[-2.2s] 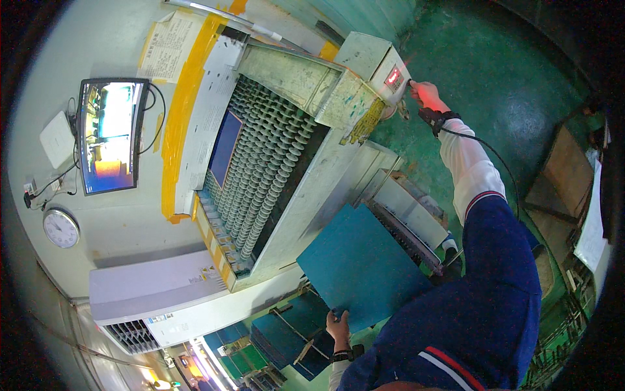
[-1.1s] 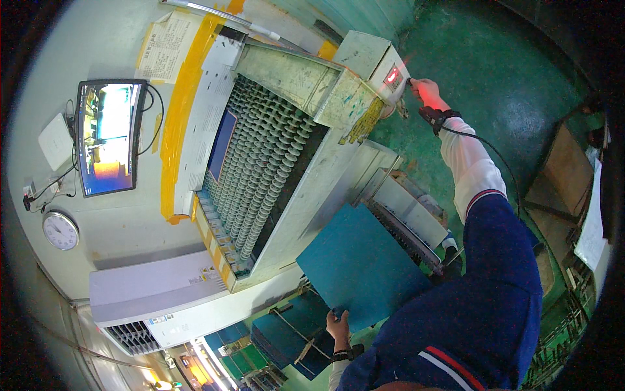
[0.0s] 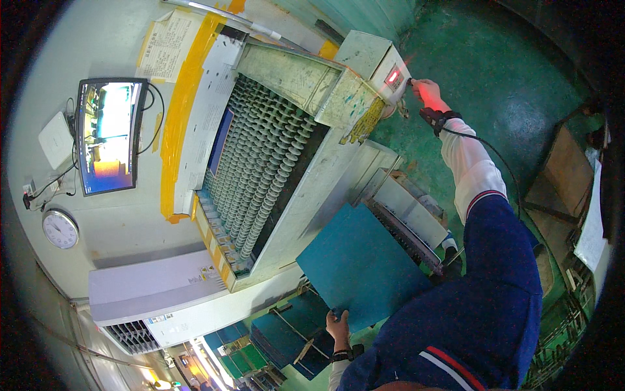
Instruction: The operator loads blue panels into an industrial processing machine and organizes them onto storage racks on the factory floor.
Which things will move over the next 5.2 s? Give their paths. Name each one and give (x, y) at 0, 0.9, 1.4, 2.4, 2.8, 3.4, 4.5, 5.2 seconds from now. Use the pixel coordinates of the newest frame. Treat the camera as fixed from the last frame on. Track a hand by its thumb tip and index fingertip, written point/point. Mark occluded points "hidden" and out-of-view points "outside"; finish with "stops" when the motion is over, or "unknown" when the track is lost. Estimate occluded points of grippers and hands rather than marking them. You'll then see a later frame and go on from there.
blue panel: (361, 266) (361, 265) (361, 266) (361, 266) (360, 266) (362, 267) (357, 270) (325, 274)
right hand: (410, 79)/(413, 83) (411, 78)/(413, 85) (411, 78)/(413, 84) (411, 80)/(413, 83) (410, 78)/(412, 84) (410, 80)/(414, 86) (365, 207)/(366, 205) (389, 261)/(387, 244)

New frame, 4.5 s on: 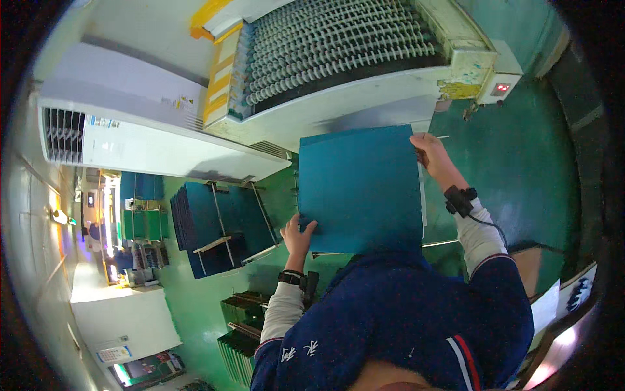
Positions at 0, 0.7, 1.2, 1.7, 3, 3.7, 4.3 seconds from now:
blue panel: (359, 191) (350, 165) (301, 60) (298, 37) (305, 16) stops
blue panel: hidden (361, 186) (361, 186) (361, 186) (361, 186) (361, 184) (360, 170)
left hand: (314, 225)/(296, 215) (302, 223)/(303, 220) (313, 228)/(304, 219) (314, 232)/(306, 223) (315, 227)/(306, 218) (312, 228)/(304, 215) (294, 218)/(300, 216)
right hand: (409, 143)/(406, 143) (419, 196)/(420, 182) (366, 55)/(365, 58) (351, 15)/(353, 19) (419, 162)/(419, 158) (411, 190)/(414, 186) (413, 176)/(412, 171)

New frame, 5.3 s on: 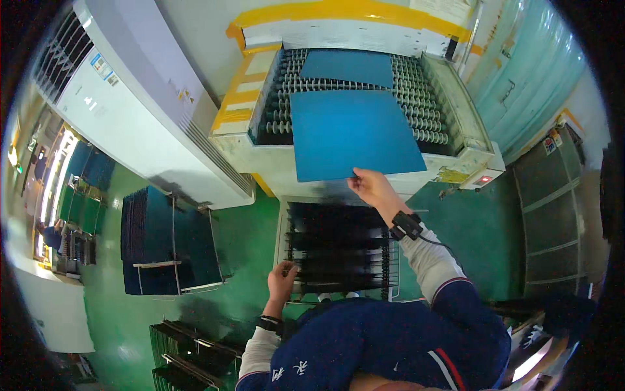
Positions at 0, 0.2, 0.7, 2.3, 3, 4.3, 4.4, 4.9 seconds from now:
blue panel: (353, 133) (348, 117) (352, 112) (368, 95) stops
left hand: (295, 268)/(292, 265) (294, 267)/(292, 263) (293, 267)/(291, 264) (292, 266)/(290, 264) (299, 259)/(282, 245) stops
right hand: (357, 169)/(357, 171) (347, 148)/(347, 151) (345, 138)/(346, 139) (371, 215)/(374, 211) (344, 209)/(354, 206) (335, 209)/(345, 205) stops

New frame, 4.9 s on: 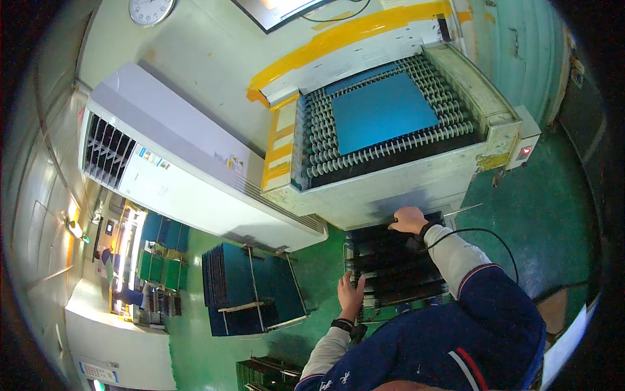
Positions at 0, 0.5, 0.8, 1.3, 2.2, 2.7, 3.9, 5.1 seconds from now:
right hand: (390, 229)/(400, 222) (390, 228)/(400, 222) (390, 228)/(400, 222) (390, 228)/(401, 222) (390, 228)/(401, 222) (390, 228)/(401, 222) (396, 222)/(406, 215) (426, 143)/(427, 133)

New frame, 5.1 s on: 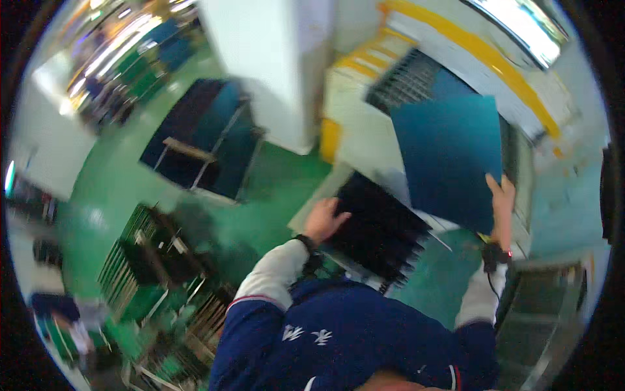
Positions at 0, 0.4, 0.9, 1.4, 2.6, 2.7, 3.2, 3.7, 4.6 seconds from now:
blue panel: (451, 159) (491, 154) (498, 150) (504, 141) (523, 131) stops
right hand: (488, 181)/(491, 176) (483, 198)/(484, 197) (445, 183)/(437, 185) (441, 167)/(432, 171) (397, 203)/(403, 215) (396, 203)/(403, 215) (394, 207)/(401, 214) stops

